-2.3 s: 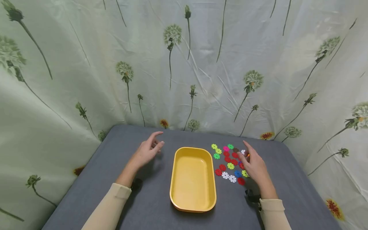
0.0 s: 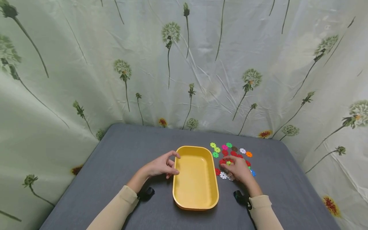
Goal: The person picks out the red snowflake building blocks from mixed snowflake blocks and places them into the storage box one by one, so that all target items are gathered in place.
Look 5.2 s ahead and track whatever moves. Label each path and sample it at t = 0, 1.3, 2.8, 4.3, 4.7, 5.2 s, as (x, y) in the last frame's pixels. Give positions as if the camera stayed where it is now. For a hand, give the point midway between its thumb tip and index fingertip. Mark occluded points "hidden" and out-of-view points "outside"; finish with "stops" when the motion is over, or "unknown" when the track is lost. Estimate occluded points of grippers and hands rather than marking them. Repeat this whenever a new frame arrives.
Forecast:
red snowflake block: (223, 166) (191, 146) (185, 160) stops
right hand: (220, 164) (188, 147) (181, 162) (229, 150) (226, 156) (225, 159)

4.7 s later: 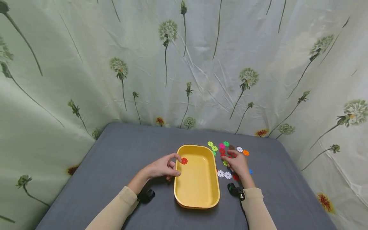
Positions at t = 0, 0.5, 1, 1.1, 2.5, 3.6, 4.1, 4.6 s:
red snowflake block: (224, 157) (224, 157) (224, 154) (223, 152) (194, 147) (192, 160) stops
right hand: (223, 155) (222, 158) (223, 156) (223, 153) (192, 149) (190, 161) (189, 162) (192, 150)

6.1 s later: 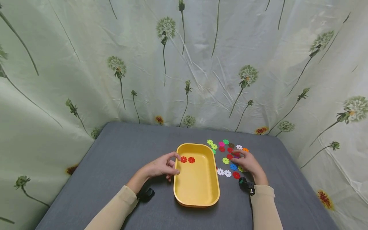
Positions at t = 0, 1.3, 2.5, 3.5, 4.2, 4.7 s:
red snowflake block: (230, 157) (226, 143) (186, 152) (183, 166) stops
right hand: (230, 157) (226, 145) (185, 154) (182, 168) (191, 150) (224, 144)

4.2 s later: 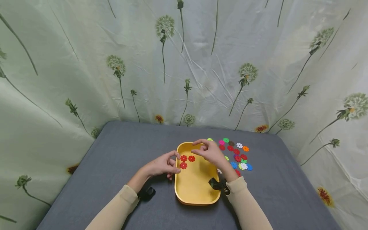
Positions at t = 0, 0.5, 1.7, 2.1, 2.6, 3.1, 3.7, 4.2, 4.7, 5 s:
red snowflake block: (238, 159) hidden (238, 158) (238, 155) (231, 143) (210, 137) (191, 149) (191, 160) (191, 164) (190, 165)
right hand: (191, 149) (224, 142) (238, 160) (238, 156) (230, 145) (209, 140) (190, 151) (189, 161) (190, 165) (189, 162)

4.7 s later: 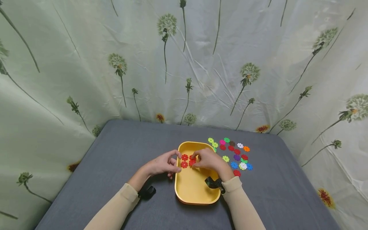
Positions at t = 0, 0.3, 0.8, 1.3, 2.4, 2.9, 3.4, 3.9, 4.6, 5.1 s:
red snowflake block: (223, 147) (223, 147) (223, 147) (223, 147) (223, 147) (222, 135) (200, 140) (187, 154) (185, 166) (184, 170)
right hand: (190, 165) (189, 161) (215, 138) (224, 141) (222, 147) (220, 136) (197, 142) (186, 156) (184, 169) (183, 172)

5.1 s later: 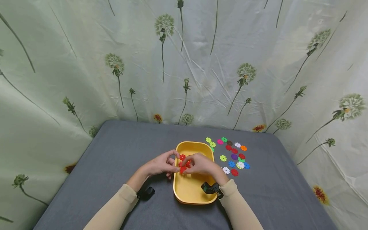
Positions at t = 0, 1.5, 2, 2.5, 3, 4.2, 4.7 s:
red snowflake block: (234, 151) (234, 151) (234, 151) (235, 151) (235, 150) (229, 141) (213, 139)
right hand: (181, 172) (220, 142) (234, 144) (236, 151) (235, 152) (228, 143) (211, 141)

